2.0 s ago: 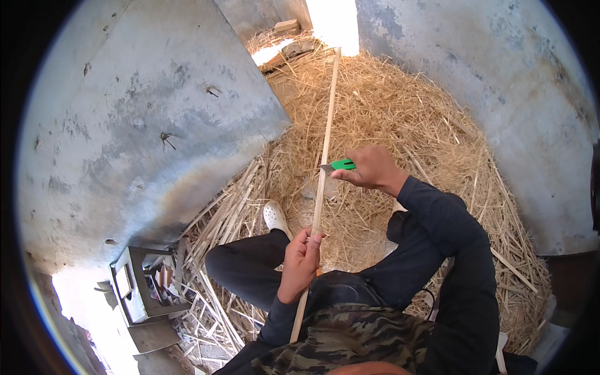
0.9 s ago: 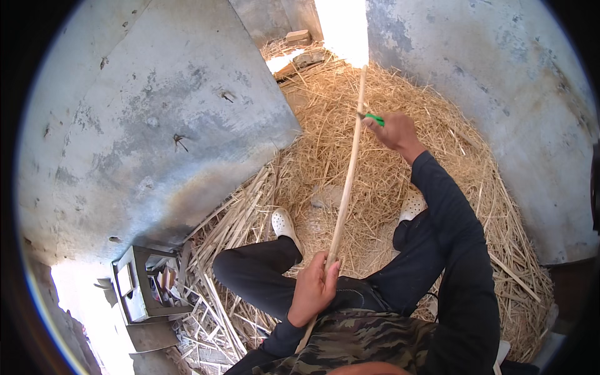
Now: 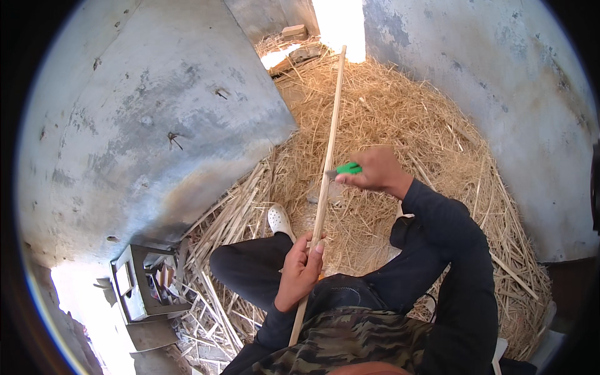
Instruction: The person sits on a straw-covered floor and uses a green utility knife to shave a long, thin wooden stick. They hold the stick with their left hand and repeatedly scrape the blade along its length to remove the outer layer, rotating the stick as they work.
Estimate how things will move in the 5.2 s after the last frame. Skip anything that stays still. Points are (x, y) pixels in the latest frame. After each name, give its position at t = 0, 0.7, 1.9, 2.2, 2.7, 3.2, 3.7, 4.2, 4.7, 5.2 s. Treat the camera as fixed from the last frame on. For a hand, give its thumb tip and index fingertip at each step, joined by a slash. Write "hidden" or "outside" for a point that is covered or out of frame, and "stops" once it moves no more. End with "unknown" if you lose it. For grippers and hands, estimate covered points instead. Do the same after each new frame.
green utility knife: (351, 169) (355, 149) (359, 151) (360, 152) (364, 135) (371, 127) (360, 154) (378, 111) (398, 99) (374, 113)
long thin wooden stick: (324, 190) (329, 195) (337, 236) (314, 198) (331, 197) (339, 205) (332, 213) (342, 217) (323, 194) (335, 197)
left hand: (323, 246)/(324, 239) (325, 253)/(320, 243) (318, 307)/(319, 300) (313, 258)/(313, 244) (325, 264)/(318, 246) (323, 276)/(316, 258) (322, 283)/(315, 267) (325, 295)/(319, 278) (318, 266)/(316, 250) (325, 254)/(327, 238)
right hand: (339, 177)/(364, 167) (340, 161)/(367, 156) (427, 95)/(435, 106) (349, 160)/(372, 159) (347, 150)/(374, 148) (348, 139)/(365, 145) (349, 154)/(372, 161) (364, 110)/(386, 120) (398, 92)/(400, 113) (353, 112)/(357, 119)

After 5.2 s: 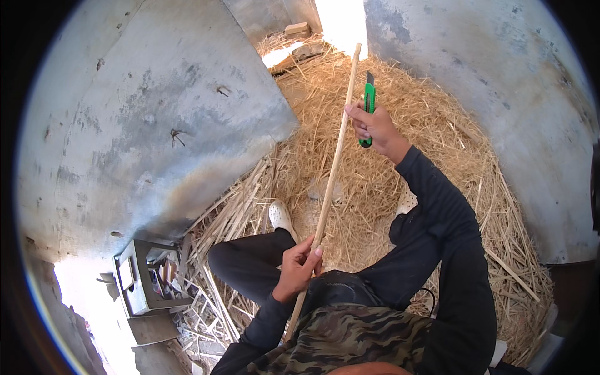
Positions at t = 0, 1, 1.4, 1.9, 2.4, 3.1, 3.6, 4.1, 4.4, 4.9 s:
green utility knife: (368, 109) (337, 176) (356, 129) (417, 95) (340, 168) (340, 163) (370, 109) (425, 107) (374, 117) (336, 176)
long thin wooden stick: (329, 192) (315, 196) (324, 193) (352, 232) (315, 197) (315, 204) (332, 213) (298, 209) (321, 187) (314, 191)
left hand: (320, 249)/(323, 234) (312, 238)/(307, 211) (315, 249)/(311, 222) (319, 293)/(317, 271) (312, 244)/(307, 220) (311, 254)/(306, 229) (315, 274)/(313, 249) (299, 289)/(299, 269) (313, 239)/(311, 216) (308, 233)/(306, 210)
right hand: (347, 108)/(351, 115) (326, 179)/(352, 172) (339, 143)/(367, 138) (403, 90)/(421, 109) (328, 175)/(355, 169) (327, 175)/(354, 167) (354, 118)/(379, 120) (412, 96)/(426, 116) (360, 120)/(384, 132) (323, 188)/(348, 176)

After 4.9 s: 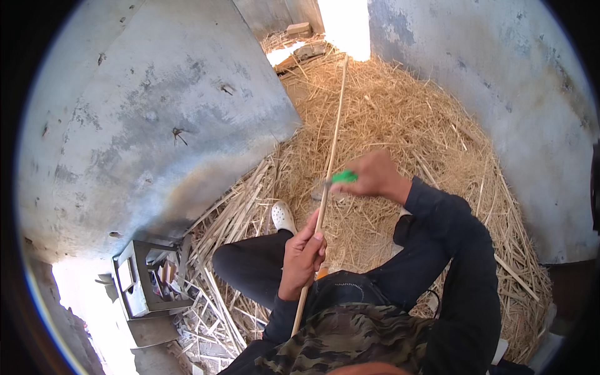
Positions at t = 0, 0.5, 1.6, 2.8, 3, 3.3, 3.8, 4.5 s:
green utility knife: (346, 177) (350, 158) (387, 107) (342, 161) (346, 155) (388, 103) (350, 155) (348, 160)
long thin wooden stick: (325, 192) (326, 193) (347, 220) (318, 194) (320, 195) (353, 208) (322, 201) (335, 217)
left hand: (319, 234)/(316, 211) (325, 238)/(318, 213) (331, 284)/(327, 257) (321, 232)/(315, 208) (321, 235)/(315, 211) (335, 263)/(331, 238) (315, 254)/(312, 228) (317, 282)/(318, 262)
right hand: (334, 189)/(358, 177) (336, 169)/(363, 165) (374, 105)/(395, 114) (329, 171)/(357, 164) (331, 167)/(352, 161) (368, 107)/(391, 123) (334, 168)/(358, 165) (413, 89)/(429, 112)

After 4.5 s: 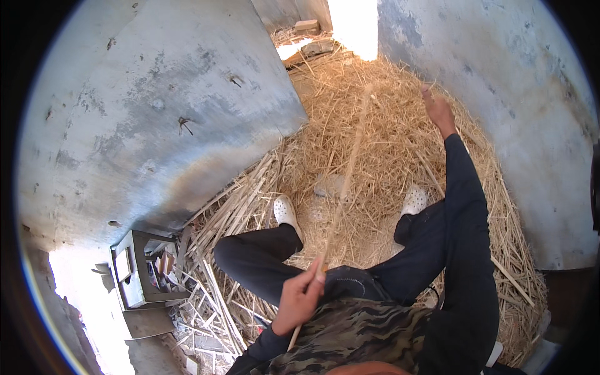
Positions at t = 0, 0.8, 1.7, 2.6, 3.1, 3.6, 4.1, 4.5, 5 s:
green utility knife: (353, 155) (351, 161) (354, 160) (393, 109) (400, 131) (383, 132) (392, 109) (442, 101) (364, 154)
long thin wooden stick: (339, 211) (329, 185) (332, 196) (349, 213) (346, 231) (335, 212) (337, 213) (336, 215) (333, 187)
left hand: (321, 275)/(321, 255) (322, 221)/(333, 208) (323, 232)/(337, 226) (329, 258)/(344, 258) (319, 280)/(333, 282) (318, 269)/(331, 268) (321, 266)/(334, 263) (316, 286)/(328, 282) (326, 234)/(336, 228)
right hand: (417, 89)/(432, 113) (340, 168)/(358, 163) (341, 170)/(367, 159) (381, 115)/(402, 115) (389, 141)/(405, 126) (373, 117)/(388, 144) (378, 100)/(375, 99) (429, 87)/(429, 95) (349, 164)/(375, 161)

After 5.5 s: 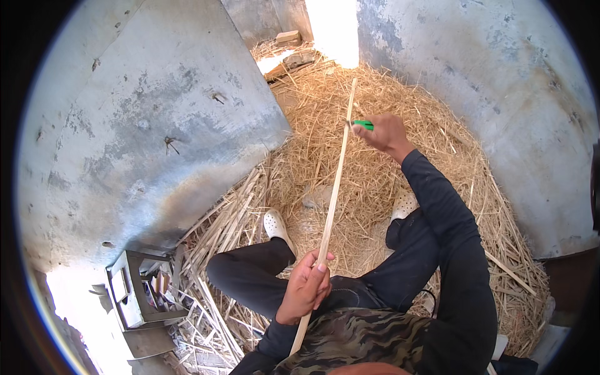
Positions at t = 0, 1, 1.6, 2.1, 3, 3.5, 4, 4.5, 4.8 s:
green utility knife: (366, 125) (342, 176) (345, 168) (355, 152) (372, 121) (394, 117) (391, 113) (339, 181) (336, 177)
long thin wooden stick: (331, 212) (320, 205) (322, 213) (386, 235) (249, 137) (342, 155) (354, 158) (321, 159) (322, 181)
left hand: (323, 263)/(333, 258) (318, 249)/(327, 244) (324, 267)/(327, 256) (343, 322)/(348, 312) (285, 112)/(289, 103) (364, 200)/(354, 182) (326, 220)/(335, 215) (320, 211)/(315, 198) (321, 219)/(317, 206)
right hand: (352, 125)/(374, 132) (329, 182)/(347, 171) (332, 175)/(353, 176) (422, 88)/(417, 110) (367, 124)/(369, 140) (382, 105)/(386, 116) (381, 99)/(381, 106) (327, 194)/(353, 182) (326, 193)/(350, 176)

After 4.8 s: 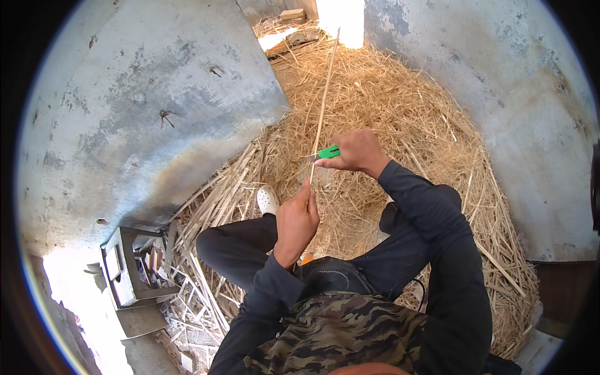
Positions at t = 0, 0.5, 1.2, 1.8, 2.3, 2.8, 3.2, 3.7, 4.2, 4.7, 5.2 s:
green utility knife: (330, 152) (348, 122) (349, 145) (347, 122) (346, 146) (348, 128) (373, 104) (393, 101) (396, 101) (409, 99) (422, 97)
long thin wooden stick: (315, 155) (327, 170) (317, 165) (327, 162) (321, 162) (324, 184) (332, 206) (334, 214) (327, 207) (338, 208) (335, 211)
left hand: (312, 194)/(309, 181) (326, 208)/(321, 194) (314, 214)/(312, 200) (321, 219)/(318, 202) (316, 224)/(314, 207) (318, 232)/(315, 216) (318, 263)/(317, 247) (305, 283)/(307, 268) (299, 277)/(300, 261) (307, 282)/(309, 266) (299, 288)/(301, 275)
right hand: (319, 168)/(345, 152) (336, 129)/(361, 125) (335, 121)/(355, 148) (337, 129)/(355, 121) (337, 124)/(350, 147) (338, 136)/(359, 126) (364, 109)/(382, 106) (384, 100)/(402, 108) (390, 89)/(400, 111) (391, 88)/(404, 102) (416, 80)/(409, 96)

